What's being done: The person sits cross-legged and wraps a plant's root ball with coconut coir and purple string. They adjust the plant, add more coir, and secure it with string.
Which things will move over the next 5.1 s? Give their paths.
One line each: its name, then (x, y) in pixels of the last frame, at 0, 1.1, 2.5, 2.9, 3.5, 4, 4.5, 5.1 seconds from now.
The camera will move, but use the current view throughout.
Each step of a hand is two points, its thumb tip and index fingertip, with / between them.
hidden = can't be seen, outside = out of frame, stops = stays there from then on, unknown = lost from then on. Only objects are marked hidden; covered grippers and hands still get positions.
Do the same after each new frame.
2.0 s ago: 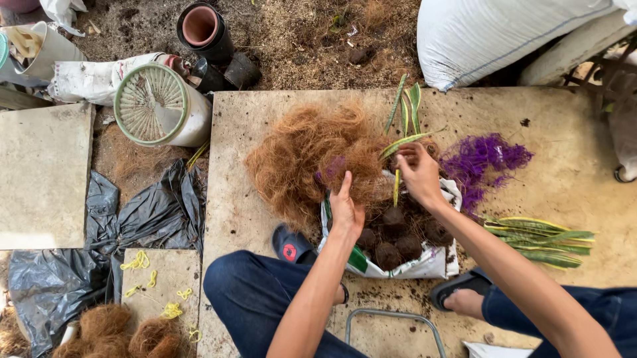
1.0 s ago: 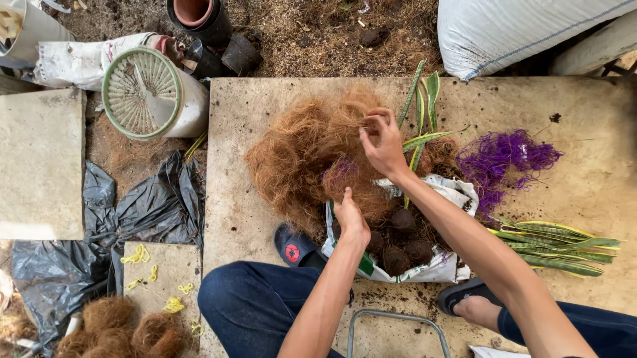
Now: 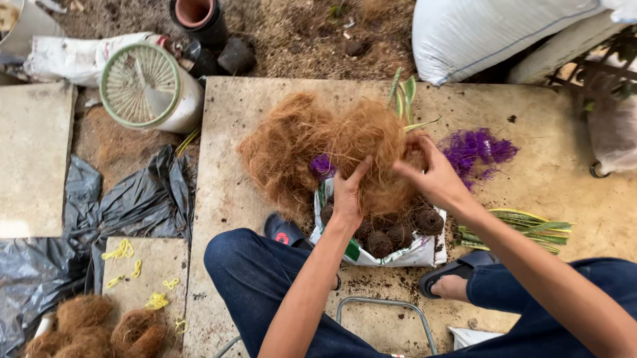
brown coconut coir wad: (370, 154) (408, 178) (382, 181) (378, 185) (369, 177) (369, 175) (402, 223) (454, 240)
loose tuft of coconut coir: hidden hidden hidden hidden hidden hidden (543, 127) (422, 169)
left hand: (368, 160)/(365, 149) (401, 193)/(388, 172) (351, 158)/(348, 148) (338, 148)/(353, 138) (318, 139)/(335, 129) (294, 130)/(305, 125) (409, 218)/(422, 217) (437, 209)/(421, 206)
right hand: (397, 163)/(404, 140) (435, 157)/(439, 135) (408, 188)/(405, 172) (405, 198)/(412, 198) (405, 205)/(426, 213) (433, 221)/(468, 232) (545, 124)/(513, 115) (429, 172)/(423, 176)

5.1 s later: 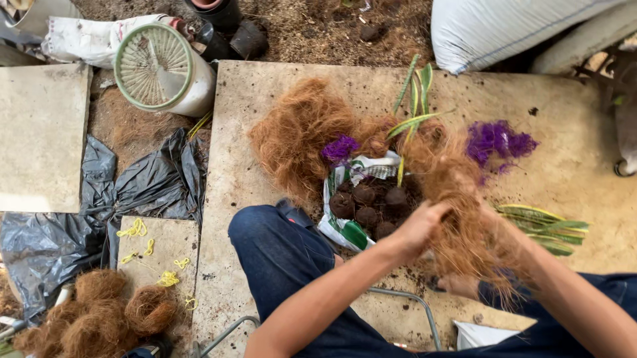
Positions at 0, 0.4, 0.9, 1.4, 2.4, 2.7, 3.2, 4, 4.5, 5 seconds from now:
brown coconut coir wad: (466, 234) (456, 211) (424, 178) (436, 171) (435, 133) (424, 131) (428, 150) (431, 163) stops
loose tuft of coconut coir: (438, 159) (311, 95) (311, 95) (311, 95) hidden hidden hidden hidden hidden hidden
left hand: (450, 201)/(434, 198) (448, 184)/(461, 187) (423, 168)/(418, 154) (427, 172)/(423, 166) (422, 153)/(388, 143) (421, 150)/(396, 130) (430, 166)/(402, 150) (435, 169)/(428, 159) (425, 158)/(422, 151) (429, 162)/(422, 155)
right hand: (444, 164)/(437, 168) (396, 151)/(383, 150) (444, 207)/(438, 172) (487, 149)/(481, 148) (486, 142)/(504, 131) (488, 155)/(510, 116) (470, 151)/(469, 127) (453, 162)/(443, 153) (450, 153)/(465, 139) (441, 164)/(443, 151)

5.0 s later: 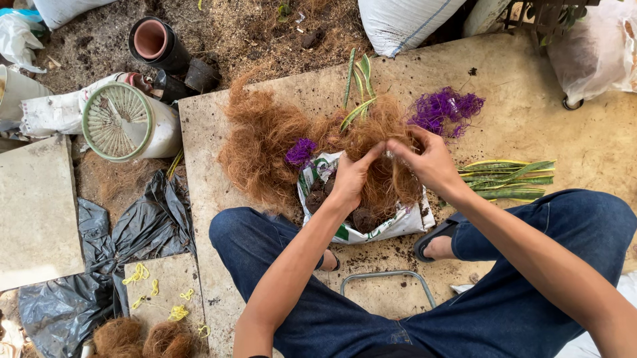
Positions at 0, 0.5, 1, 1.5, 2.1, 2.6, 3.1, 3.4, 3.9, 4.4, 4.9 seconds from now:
brown coconut coir wad: (383, 151) (378, 158) (377, 160) (378, 163) (369, 157) (363, 147) (369, 161) (360, 150) (382, 150) (374, 150) (380, 150)
left hand: (382, 148)/(378, 142) (363, 138)/(365, 135) (365, 134)/(368, 129) (366, 140)/(362, 141) (347, 129)/(324, 148) (331, 127)/(315, 147) (347, 135)/(328, 156) (350, 138)/(325, 154) (376, 146)/(355, 119) (346, 141)/(345, 131) (361, 139)/(363, 133)
right hand: (393, 147)/(394, 134) (392, 146)/(390, 142) (402, 137)/(395, 134) (396, 141)/(396, 139) (388, 169)/(396, 150) (444, 124)/(435, 94) (391, 152)/(387, 142) (416, 139)/(425, 102) (389, 151)/(401, 126) (396, 143)/(400, 139) (400, 142)/(403, 125)

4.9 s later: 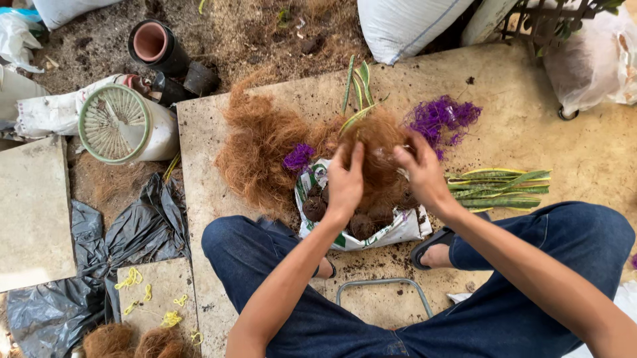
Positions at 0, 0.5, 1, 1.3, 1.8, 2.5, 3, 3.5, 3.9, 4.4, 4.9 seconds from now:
brown coconut coir wad: (378, 156) (386, 165) (379, 179) (379, 177) (350, 149) (369, 149) (370, 158) (366, 160) (384, 161) (372, 172) (387, 161)
left hand: (360, 146)/(361, 139) (355, 140)/(367, 144) (351, 133)/(367, 154) (369, 151)/(375, 163) (320, 138)/(333, 142) (338, 145)/(342, 143) (347, 144)/(351, 138) (370, 150)/(368, 151) (375, 154)/(374, 143) (344, 135)/(357, 140) (356, 141)/(352, 139)
right hand: (398, 149)/(401, 132) (402, 140)/(392, 133) (387, 152)/(377, 151) (386, 155)/(380, 151) (396, 155)/(415, 132) (396, 154)/(401, 136) (403, 141)/(394, 141) (402, 145)/(400, 135) (401, 141)/(403, 132) (389, 147)/(388, 140) (412, 125)/(401, 126)

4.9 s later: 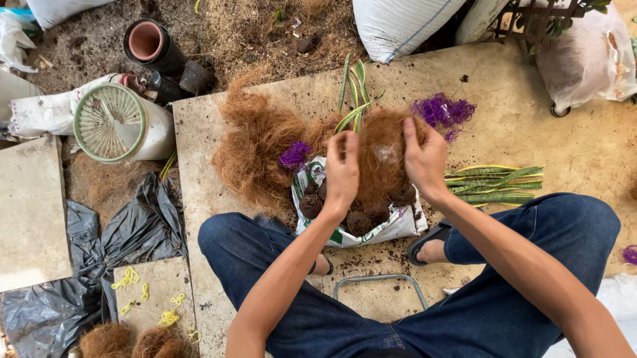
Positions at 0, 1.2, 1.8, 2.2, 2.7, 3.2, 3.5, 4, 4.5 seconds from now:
brown coconut coir wad: (382, 159) (384, 147) (366, 172) (370, 179) (357, 190) (329, 178) (336, 190) (349, 199) (345, 176)
snake plant with soil root ball: hidden hidden hidden (358, 138) (358, 138) (358, 138) (358, 138) (358, 138) (398, 170)
left hand: (351, 139)/(348, 137) (316, 143)/(342, 136) (325, 141)/(367, 138) (344, 150)/(381, 141) (342, 172)/(367, 158) (315, 166)/(340, 156) (317, 173)/(343, 164) (321, 175)/(344, 170) (337, 163)/(349, 153)
right hand: (407, 123)/(396, 124) (415, 118)/(405, 121) (392, 139)/(389, 129) (392, 158)/(403, 124) (389, 162)/(383, 141) (376, 170)/(387, 161) (351, 206)/(360, 178) (355, 208)/(352, 185) (400, 194)/(395, 160)

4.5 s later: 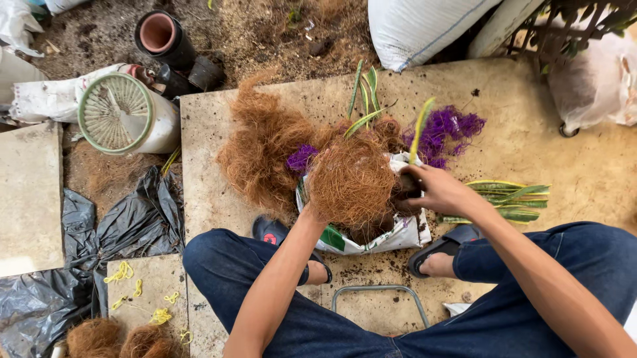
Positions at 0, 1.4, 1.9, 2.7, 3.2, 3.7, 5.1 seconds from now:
brown coconut coir wad: (350, 181) (357, 209) (361, 207) (362, 212) (372, 206) (376, 200) (381, 195)
snake plant with soil root ball: (408, 179) (378, 194) (370, 180) (376, 184) stops
left hand: (344, 168)/(356, 159) (363, 173)/(387, 177) (350, 163)/(393, 164) (354, 169)/(380, 172) (355, 160)/(377, 159) (361, 160)/(385, 162) (370, 168)/(379, 167)
right hand: (405, 203)/(401, 168) (387, 222)/(368, 175) (411, 204)/(397, 133) (369, 199)/(374, 167) (370, 203)/(377, 163) (393, 199)/(387, 154) (384, 182)/(375, 163)

